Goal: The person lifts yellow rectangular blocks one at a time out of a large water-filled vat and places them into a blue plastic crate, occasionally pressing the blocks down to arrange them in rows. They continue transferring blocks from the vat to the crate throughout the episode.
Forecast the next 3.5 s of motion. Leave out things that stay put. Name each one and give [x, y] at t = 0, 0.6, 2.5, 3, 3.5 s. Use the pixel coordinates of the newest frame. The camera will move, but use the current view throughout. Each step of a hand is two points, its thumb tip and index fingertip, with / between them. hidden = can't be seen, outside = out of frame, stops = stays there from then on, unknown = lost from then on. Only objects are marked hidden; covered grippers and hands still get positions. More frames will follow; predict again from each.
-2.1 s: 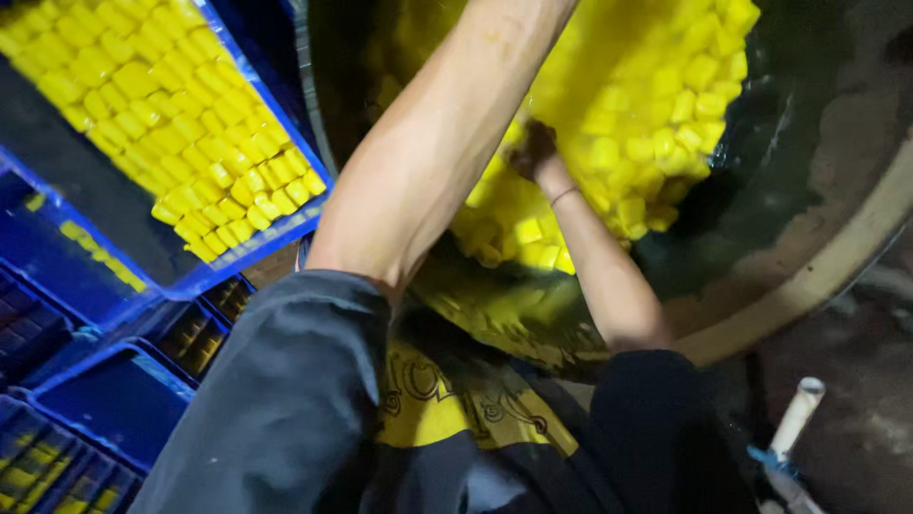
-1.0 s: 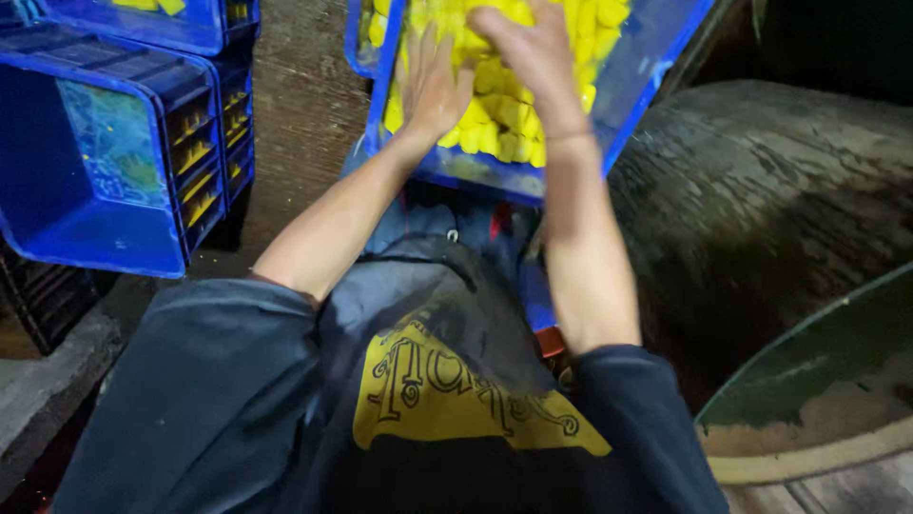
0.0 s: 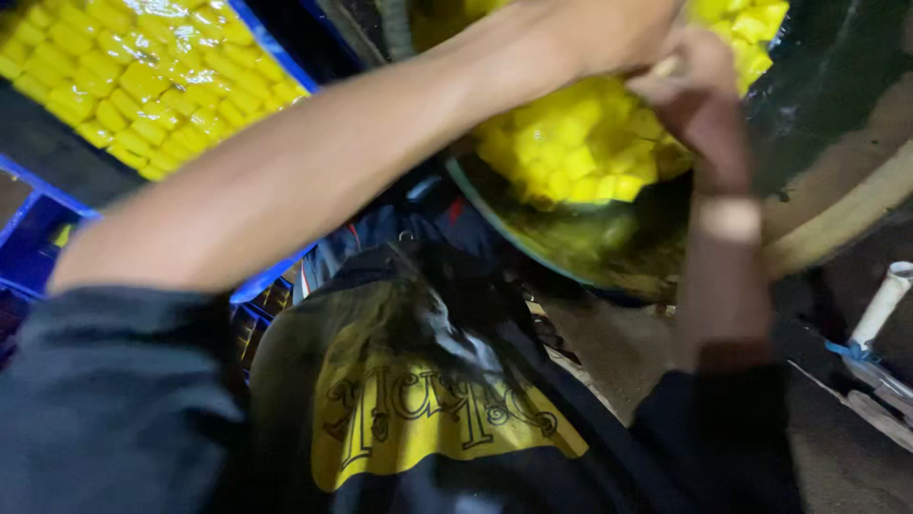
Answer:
stack of yellow blocks: hidden [577, 69] outside [309, 95] hidden
left hand: [627, 41]/[616, 39] [523, 82]/[522, 77] unknown
right hand: [627, 66]/[628, 38] [560, 82]/[562, 67] outside [270, 153]/[184, 21] [221, 118]/[224, 47]

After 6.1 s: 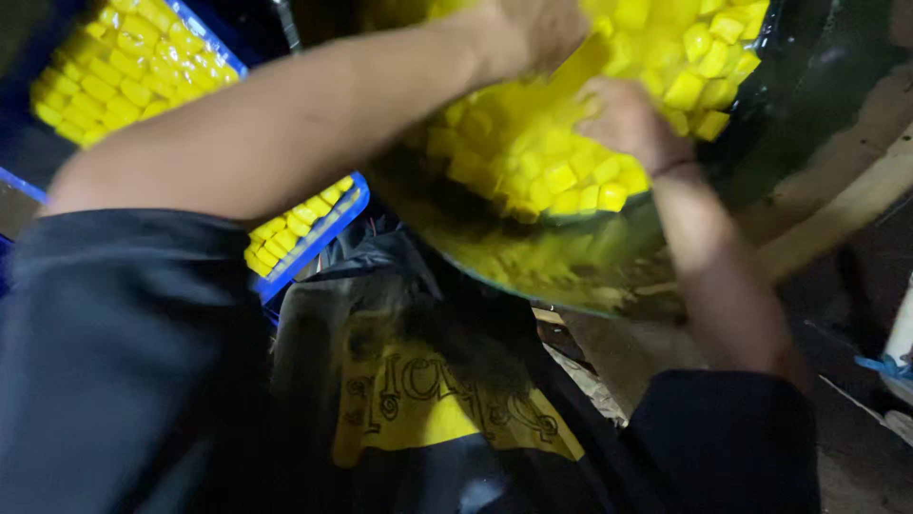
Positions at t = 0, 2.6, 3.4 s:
right hand: [578, 129]/[584, 101] [309, 58]/outside unknown

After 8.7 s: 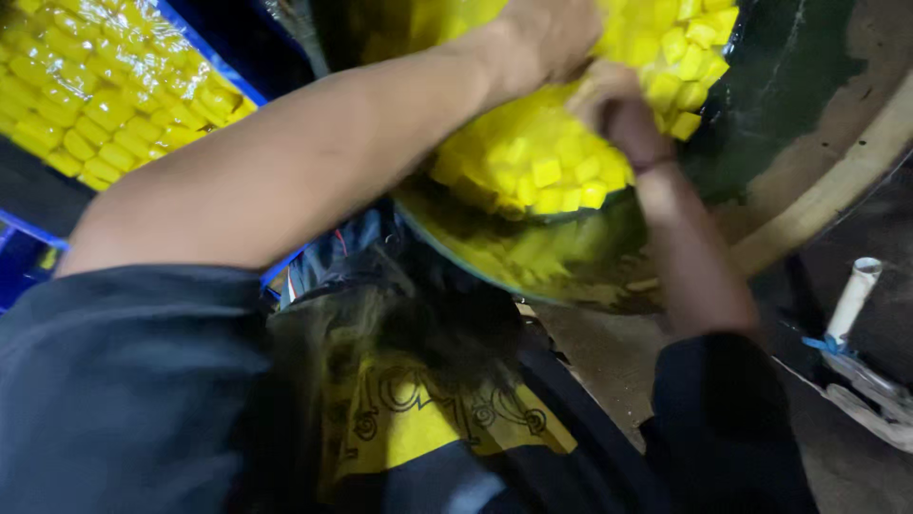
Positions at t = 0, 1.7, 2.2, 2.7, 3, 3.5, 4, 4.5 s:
stack of yellow blocks: hidden hidden [520, 43] [204, 51] [213, 122] hidden hidden hidden
left hand: [583, 74]/[593, 30] outside unknown

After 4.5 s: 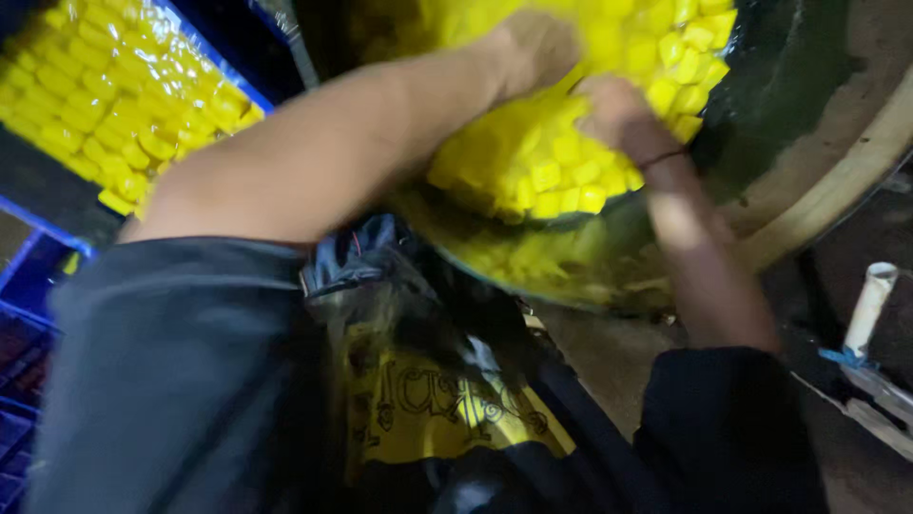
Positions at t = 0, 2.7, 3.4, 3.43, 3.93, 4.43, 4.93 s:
stack of yellow blocks: hidden [237, 111] [144, 44] [147, 46] hidden hidden hidden
left hand: [565, 77]/[578, 42] outside [256, 81]/[223, 62] [270, 95]/[236, 71] [275, 138]/[230, 107] unknown
right hand: [568, 120]/[564, 84] [250, 160]/[208, 62] [107, 53]/[122, 21] [116, 61]/[127, 13] [173, 67]/[182, 32] [556, 50]/[564, 19] [537, 106]/[534, 85]

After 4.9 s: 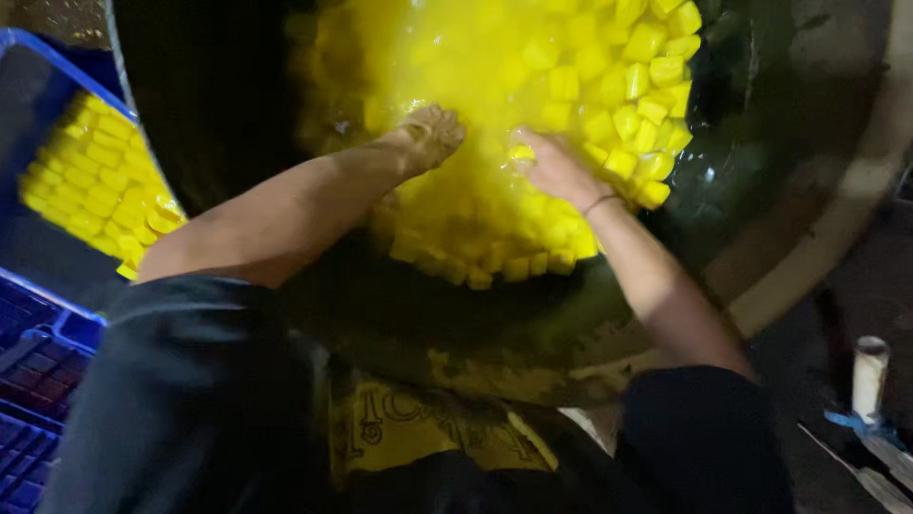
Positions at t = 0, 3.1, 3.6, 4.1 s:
left hand: [446, 146]/[458, 131] [210, 208]/[185, 193] [207, 216]/[159, 212] [514, 141]/[523, 118]

